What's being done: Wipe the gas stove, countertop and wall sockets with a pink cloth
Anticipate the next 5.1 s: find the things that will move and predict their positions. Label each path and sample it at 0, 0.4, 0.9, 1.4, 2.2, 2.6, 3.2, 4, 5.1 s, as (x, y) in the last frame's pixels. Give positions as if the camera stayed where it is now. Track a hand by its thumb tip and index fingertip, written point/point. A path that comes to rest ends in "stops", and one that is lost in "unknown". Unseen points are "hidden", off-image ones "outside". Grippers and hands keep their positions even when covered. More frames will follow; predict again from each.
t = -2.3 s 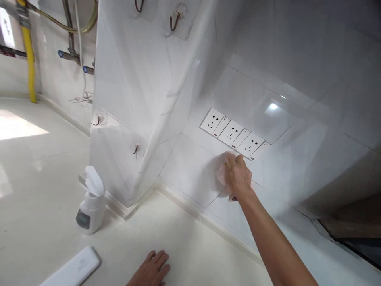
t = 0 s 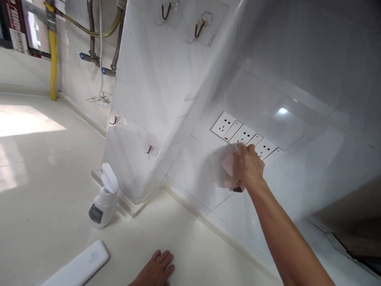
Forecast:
pink cloth: (231, 168) (230, 168) (225, 167) (225, 167) (234, 158) (226, 162) (205, 229) (172, 213) (201, 218)
left hand: (164, 282)/(173, 269) (164, 282)/(172, 270) (167, 284)/(174, 270) (166, 285)/(173, 270) outside/(174, 270) outside/(172, 272) outside/(173, 276) outside/(172, 276) (208, 194)/(201, 191)
right hand: (239, 151)/(239, 145) (237, 153)/(237, 146) (239, 149)/(243, 142) (236, 153)/(239, 144) (239, 147)/(240, 138) (233, 149)/(232, 141) (200, 202)/(197, 199) (177, 200)/(176, 194) (273, 198)/(270, 181)

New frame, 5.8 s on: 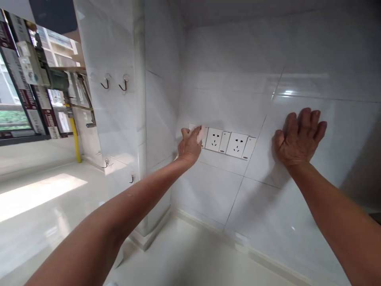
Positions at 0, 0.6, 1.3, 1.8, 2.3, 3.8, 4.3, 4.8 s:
pink cloth: (201, 135) (173, 150) (170, 146) (173, 151) (174, 153) (172, 152) (205, 135) (199, 132)

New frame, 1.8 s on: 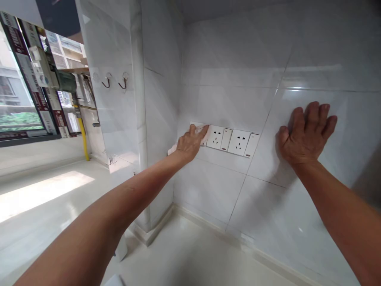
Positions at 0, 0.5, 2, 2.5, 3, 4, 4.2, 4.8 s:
pink cloth: (174, 149) (175, 151) (173, 150) (206, 133) (200, 130) (201, 129) (201, 130) (190, 128)
left hand: (196, 138)/(206, 126) (197, 138)/(207, 127) (198, 139)/(202, 124) (200, 138)/(203, 125) (199, 138)/(204, 126) (196, 137)/(203, 124) (198, 137)/(204, 123) (190, 133)/(193, 120)

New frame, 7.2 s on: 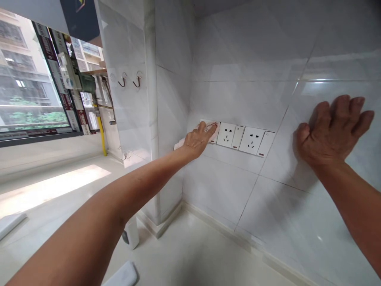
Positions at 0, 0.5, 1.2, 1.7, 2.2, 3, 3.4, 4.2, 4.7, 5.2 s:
pink cloth: (180, 145) (212, 127) (207, 131) (181, 146) (212, 129) (182, 148) (209, 129) (185, 149) (194, 181) (195, 161)
left hand: (203, 137)/(215, 126) (207, 136)/(213, 120) (207, 141)/(209, 128) (204, 137)/(214, 125) (205, 135)/(212, 121) (203, 136)/(212, 125) (204, 138)/(212, 124) (204, 139)/(215, 124) (206, 152)/(209, 136) (207, 134)/(208, 117)

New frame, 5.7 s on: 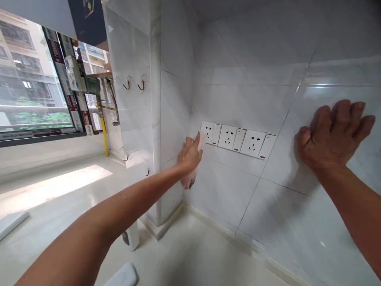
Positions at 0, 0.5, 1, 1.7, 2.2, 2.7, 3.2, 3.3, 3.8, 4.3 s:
pink cloth: (189, 176) (179, 164) (186, 177) (190, 172) (194, 175) (186, 179) (213, 148) (214, 143) (213, 142) (212, 147)
left hand: (201, 150)/(201, 133) (197, 155)/(204, 141) (200, 153)/(206, 138) (204, 148)/(204, 133) (205, 148)/(204, 132) (204, 155)/(210, 139) (208, 156)/(214, 140) (210, 151)/(216, 133) (209, 151)/(214, 133) (208, 155)/(213, 138)

